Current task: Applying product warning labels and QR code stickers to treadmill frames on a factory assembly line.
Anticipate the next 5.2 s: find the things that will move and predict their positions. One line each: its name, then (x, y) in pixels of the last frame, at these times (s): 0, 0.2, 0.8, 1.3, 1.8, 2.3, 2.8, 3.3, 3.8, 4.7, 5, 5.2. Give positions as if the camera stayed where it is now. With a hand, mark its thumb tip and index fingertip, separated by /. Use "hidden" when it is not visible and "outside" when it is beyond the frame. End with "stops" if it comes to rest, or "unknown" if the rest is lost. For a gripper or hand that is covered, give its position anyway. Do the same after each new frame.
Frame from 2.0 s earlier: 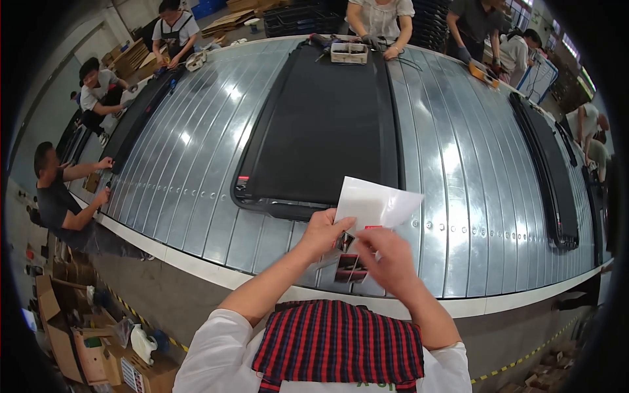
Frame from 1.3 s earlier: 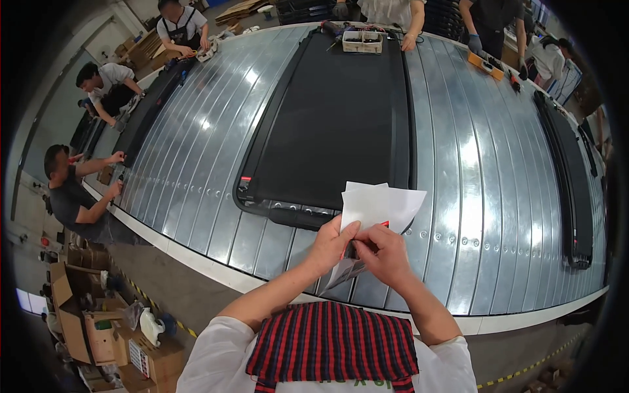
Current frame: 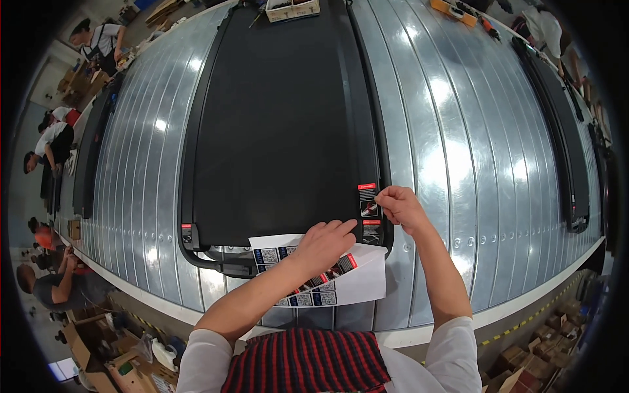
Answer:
white sticker backing sheets: (322, 271) (323, 270) (324, 269) (325, 269) (324, 267) (320, 263) (251, 264) (151, 303) (101, 294) (112, 269) (115, 287) (120, 293)
QR code sticker: hidden hidden hidden hidden hidden hidden hidden hidden hidden hidden (116, 291) (113, 304)
left hand: (342, 247)/(345, 242) (344, 245)/(346, 241) (346, 244)/(348, 240) (351, 242)/(352, 237) (351, 240)/(355, 235) (348, 239)/(354, 235) (227, 256)/(241, 245) (142, 305)/(148, 286) (103, 302)/(111, 284) (125, 263)/(130, 252) (122, 284)/(125, 276) (127, 294)/(131, 283)
right hand: (377, 196)/(380, 202) (381, 199)/(383, 203) (382, 198)/(385, 202) (383, 198)/(386, 202) (383, 197)/(386, 201) (382, 202)/(401, 189) (364, 231)/(362, 212) (165, 319)/(158, 302) (109, 313)/(101, 304) (104, 294)/(100, 291) (110, 300)/(107, 298) (114, 301)/(109, 297)

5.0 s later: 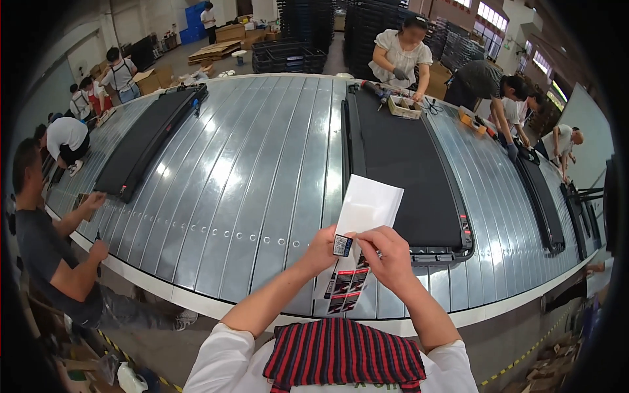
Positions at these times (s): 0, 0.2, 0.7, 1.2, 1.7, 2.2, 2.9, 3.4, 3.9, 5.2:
white sticker backing sheets: (359, 236) (367, 240) (311, 270) (319, 264) (318, 259) (317, 258) (342, 250) (342, 253) (371, 302) hidden
QR code sticker: (342, 246) (348, 255) (393, 227) (360, 222) (353, 224) (355, 225) (371, 223) (369, 223) hidden hidden
left hand: (354, 239)/(356, 233) (359, 249)/(358, 242) (318, 261)/(314, 264) (328, 262)/(331, 261) (328, 258)/(330, 256) (328, 255)/(329, 254) (356, 246)/(357, 245) (359, 246)/(357, 246) (355, 305)/(351, 303) outside
right hand: (363, 242)/(363, 239) (362, 246)/(361, 240) (398, 231)/(398, 232) (367, 222)/(367, 225) (360, 225)/(359, 228) (360, 226)/(360, 229) (376, 225)/(377, 227) (377, 225)/(380, 224) (388, 234)/(393, 221) outside

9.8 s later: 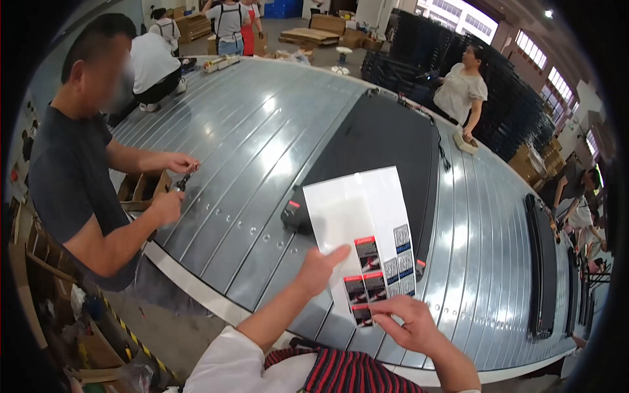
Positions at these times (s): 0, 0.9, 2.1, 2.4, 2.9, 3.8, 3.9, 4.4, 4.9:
white sticker backing sheets: (362, 241) (336, 270) (339, 281) (409, 300) (447, 313) (453, 289) (451, 287) (437, 275) (418, 292)
left hand: (347, 250)/(352, 247) (320, 269)/(322, 264) (315, 272)/(318, 268) (376, 294)/(375, 286) (445, 309)/(441, 300) (454, 292)/(449, 288) (452, 289)/(447, 285) (443, 285)/(441, 283) (429, 302)/(425, 300)
right hand: (375, 323)/(371, 310) (339, 343)/(334, 333) (358, 366)/(344, 355) (411, 373)/(399, 367) (542, 334)/(542, 326) (466, 301)/(467, 295) (465, 297)/(470, 290) (446, 291)/(448, 288) (434, 305)/(432, 303)

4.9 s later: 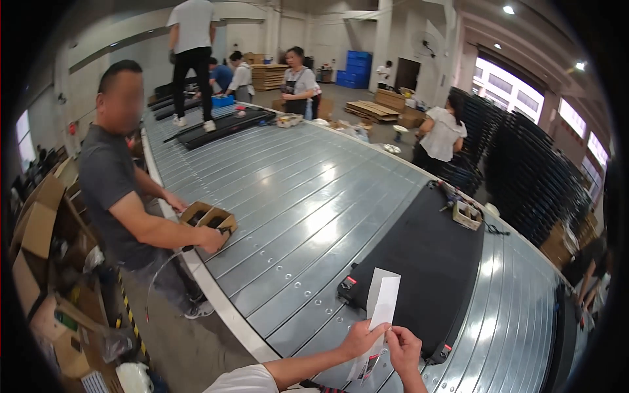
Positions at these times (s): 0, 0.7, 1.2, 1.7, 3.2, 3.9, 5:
white sticker backing sheets: (377, 316) (332, 366) (266, 326) (276, 322) (475, 368) (479, 357) (478, 359)
red and black warning label: hidden hidden (238, 345) (220, 346) (525, 338) (500, 342) (502, 342)
left hand: (387, 327)/(386, 328) (326, 375)/(325, 366) (275, 336)/(282, 329) (276, 339)/(279, 329) (472, 368)/(472, 367) (483, 353)/(484, 353) (484, 355)/(485, 355)
right hand: (392, 333)/(391, 331) (364, 368)/(360, 366) (248, 356)/(248, 353) (253, 338)/(253, 331) (519, 345)/(516, 346) (497, 346)/(496, 347) (497, 348)/(496, 349)

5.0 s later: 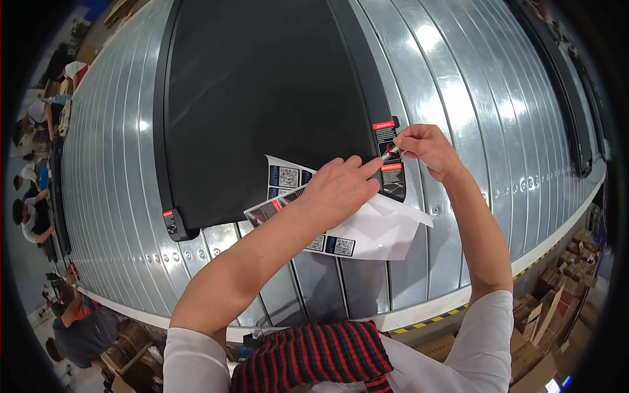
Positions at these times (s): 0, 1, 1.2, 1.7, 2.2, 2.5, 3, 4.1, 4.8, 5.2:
white sticker backing sheets: (339, 216) (379, 184) (276, 227) (186, 339) (142, 343) (181, 364) (134, 352) (251, 278) (234, 261) (234, 257)
red and black warning label: (387, 141) (436, 179) (450, 191) stops
QR code sticker: hidden hidden hidden hidden hidden hidden hidden (231, 313) (259, 193) (263, 187)
left hand: (355, 193)/(359, 191) (346, 206)/(341, 195) (220, 238)/(219, 195) (181, 368)/(165, 320) (149, 353)/(141, 324) (183, 383)/(188, 364) (149, 370)/(135, 345) (237, 281)/(243, 257) (242, 252)/(246, 248) (241, 250)/(245, 245)
right hand: (396, 141)/(398, 144) (459, 131)/(453, 131) (438, 199)/(413, 170) (219, 334)/(209, 314) (161, 366)/(144, 353) (214, 385)/(207, 373) (163, 372)/(158, 359) (253, 305)/(249, 307) (266, 189)/(270, 190) (271, 185)/(275, 186)

